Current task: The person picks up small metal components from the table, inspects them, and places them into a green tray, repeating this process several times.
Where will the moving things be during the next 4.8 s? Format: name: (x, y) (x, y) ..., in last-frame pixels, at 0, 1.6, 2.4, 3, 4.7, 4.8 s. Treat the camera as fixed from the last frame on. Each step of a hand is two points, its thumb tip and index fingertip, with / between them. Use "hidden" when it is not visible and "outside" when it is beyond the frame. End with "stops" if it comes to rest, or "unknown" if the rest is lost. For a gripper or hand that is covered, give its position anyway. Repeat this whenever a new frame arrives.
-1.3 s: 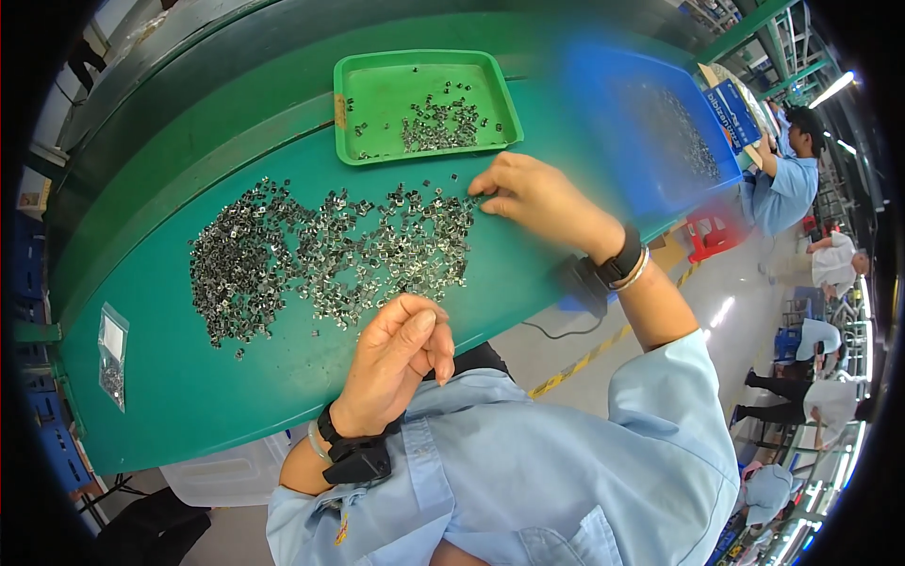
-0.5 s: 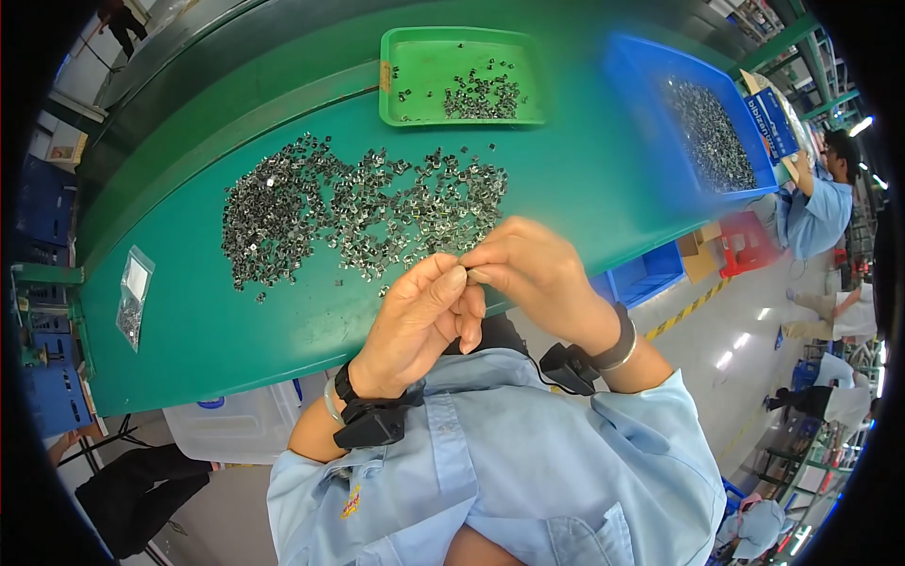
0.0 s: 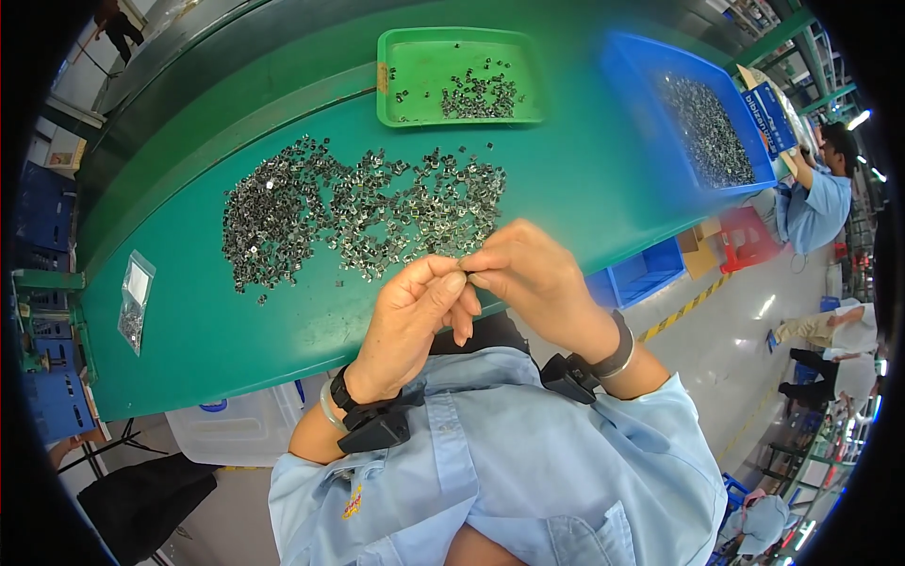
right hand: (479, 279)/(471, 261) (483, 296)/(487, 279) (482, 294)/(486, 284) (483, 285)/(491, 273) (480, 276)/(459, 231) (483, 275)/(468, 234)

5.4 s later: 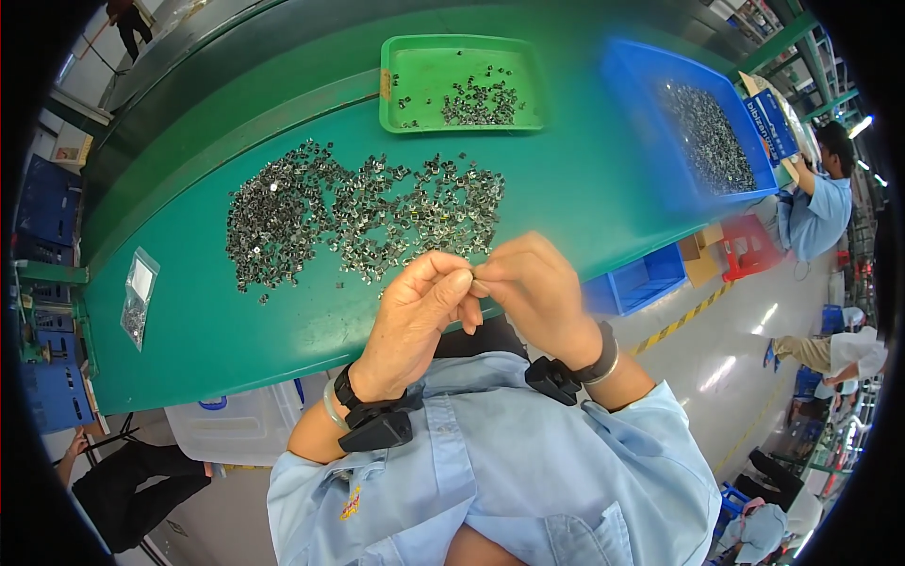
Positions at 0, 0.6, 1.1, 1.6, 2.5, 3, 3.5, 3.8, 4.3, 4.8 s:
small dark metal component: (472, 272) (481, 288) (483, 297) (482, 287) hidden hidden hidden hidden hidden hidden
small dark metal component: hidden hidden hidden hidden hidden (514, 186) (475, 252) (478, 269) (476, 285) (488, 298)
left hand: (457, 271)/(469, 275) (465, 283)/(472, 290) (463, 286)/(472, 291) (461, 277)/(468, 291) (449, 272)/(467, 267) (453, 270)/(471, 265) (464, 258)/(475, 254) (467, 273)/(476, 268) (463, 282)/(473, 286) (476, 293)/(477, 298)

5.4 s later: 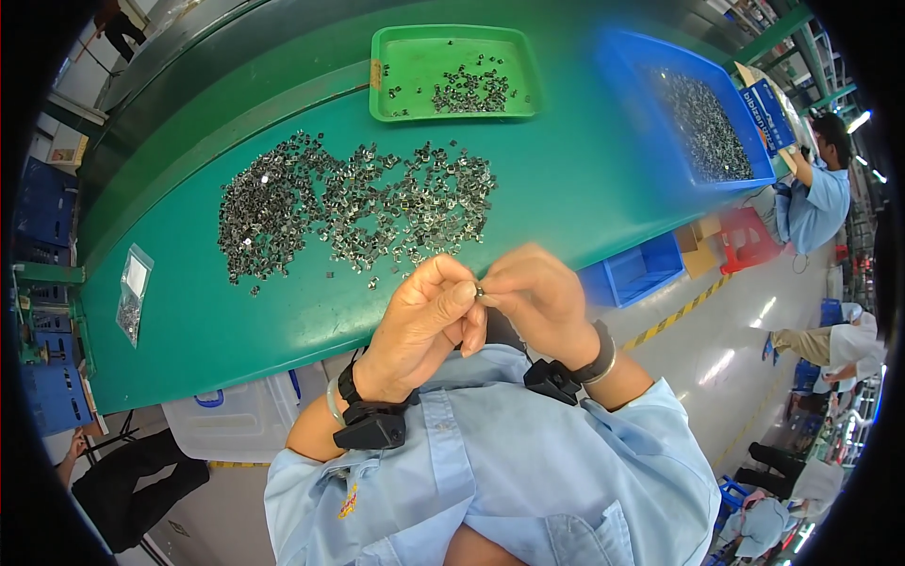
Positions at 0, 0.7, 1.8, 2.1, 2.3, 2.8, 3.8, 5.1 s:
small dark metal component: hidden hidden (492, 168) (504, 181) (479, 233) (456, 265) (462, 272) (467, 283)
left hand: (458, 281)/(465, 288) (465, 285)/(470, 290) (439, 272)/(456, 267) (442, 259)/(464, 255) (448, 245)/(476, 245) (439, 258)/(459, 263) (445, 268)/(457, 270) (449, 270)/(455, 281)
right hand: (483, 297)/(490, 285) (485, 297)/(493, 285) (506, 169)/(502, 159) (508, 200)/(509, 185) (482, 245)/(487, 225) (471, 272)/(472, 254) (470, 281)/(473, 265) (469, 289)/(476, 280)

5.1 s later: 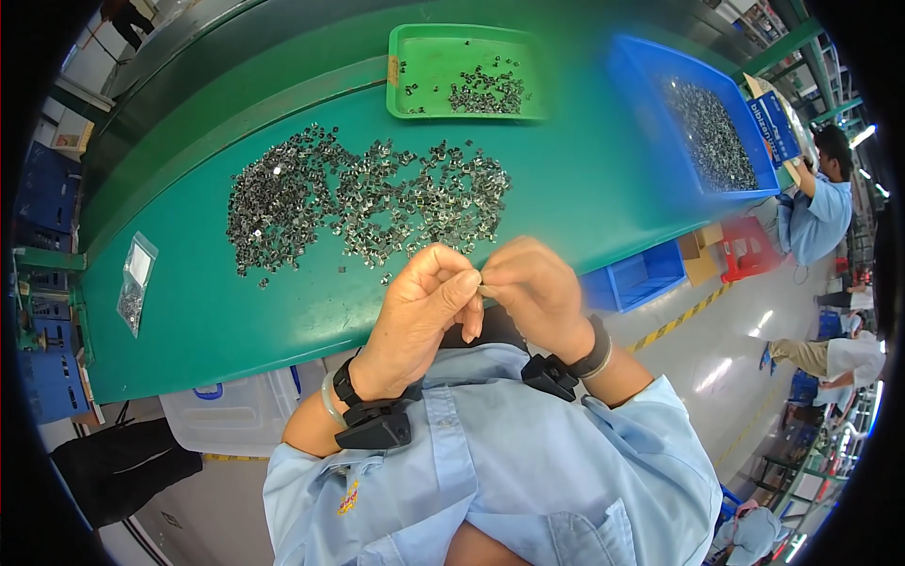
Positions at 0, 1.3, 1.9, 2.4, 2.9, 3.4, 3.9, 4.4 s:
small dark metal component: hidden (512, 180) (474, 266) (479, 269) (491, 279) (497, 283) (506, 213) hidden
left hand: (463, 268)/(468, 279) (446, 264)/(461, 261) (459, 261)/(475, 261) (467, 265)/(480, 271) (473, 269)/(480, 281) (477, 272)/(489, 279) (465, 260)/(478, 262) (450, 267)/(467, 265)
right hand: (482, 288)/(490, 278) (522, 188)/(522, 176) (484, 273)/(486, 257) (492, 274)/(498, 261) (497, 286)/(504, 272) (500, 290)/(509, 279) (515, 218)/(520, 207) (512, 197)/(500, 188)

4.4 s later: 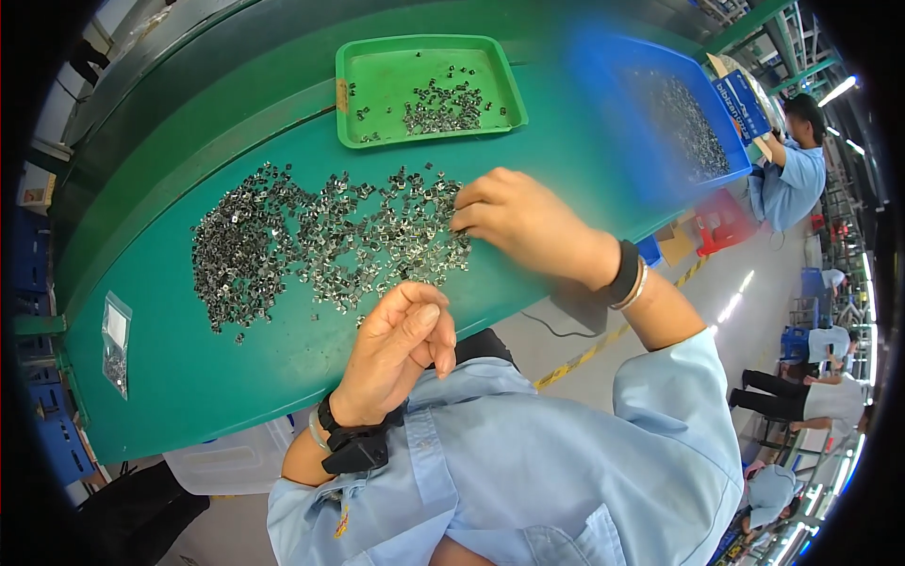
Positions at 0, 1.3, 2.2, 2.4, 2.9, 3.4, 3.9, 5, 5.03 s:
small dark metal component: hidden hidden (445, 294) (445, 305) (458, 309) (458, 313) hidden hidden hidden
left hand: (425, 307)/(441, 302) (436, 293)/(446, 288) (430, 298)/(443, 294) (430, 303)/(442, 305) (435, 305)/(447, 310) (440, 306)/(447, 311) (412, 295)/(431, 287) (427, 303)/(436, 295) (429, 303)/(439, 296)
right hand: (480, 222)/(467, 213) (464, 296)/(411, 249) (457, 303)/(457, 291) (455, 311)/(459, 300) (463, 316)/(468, 303) (461, 317)/(469, 309) (490, 126)/(494, 118) (457, 326)/(429, 305) (458, 325)/(428, 305)

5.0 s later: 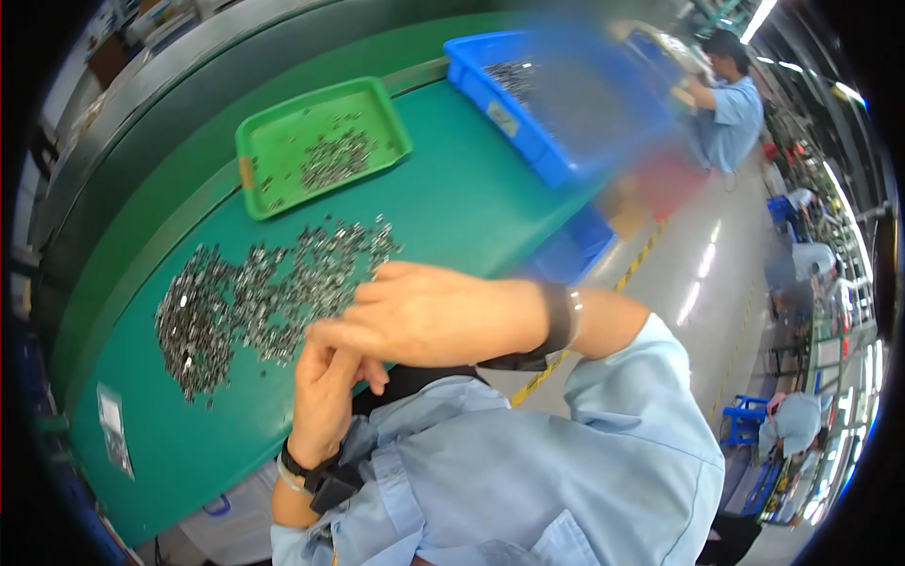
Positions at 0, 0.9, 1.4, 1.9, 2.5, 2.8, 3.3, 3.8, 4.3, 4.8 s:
small dark metal component: hidden (362, 332) (361, 337) (365, 349) (376, 346) (380, 351) hidden hidden hidden hidden
small dark metal component: hidden hidden hidden hidden hidden hidden hidden hidden (382, 217) (354, 325)
left hand: (353, 337)/(362, 329) (349, 338)/(368, 336) (348, 341)/(366, 340) (346, 347)/(360, 345) (352, 343)/(367, 344) (358, 350)/(372, 345) (342, 338)/(359, 333) (350, 350)/(364, 342) (350, 346)/(366, 338) (342, 334)/(361, 332)
right hand: (375, 352)/(341, 340) (379, 337)/(370, 324) (377, 340)/(367, 329) (378, 351)/(372, 340) (389, 349)/(386, 338) (390, 354)/(385, 346) (372, 210)/(374, 200) (412, 206)/(408, 197) (395, 222)/(392, 213) (370, 327)/(355, 316)

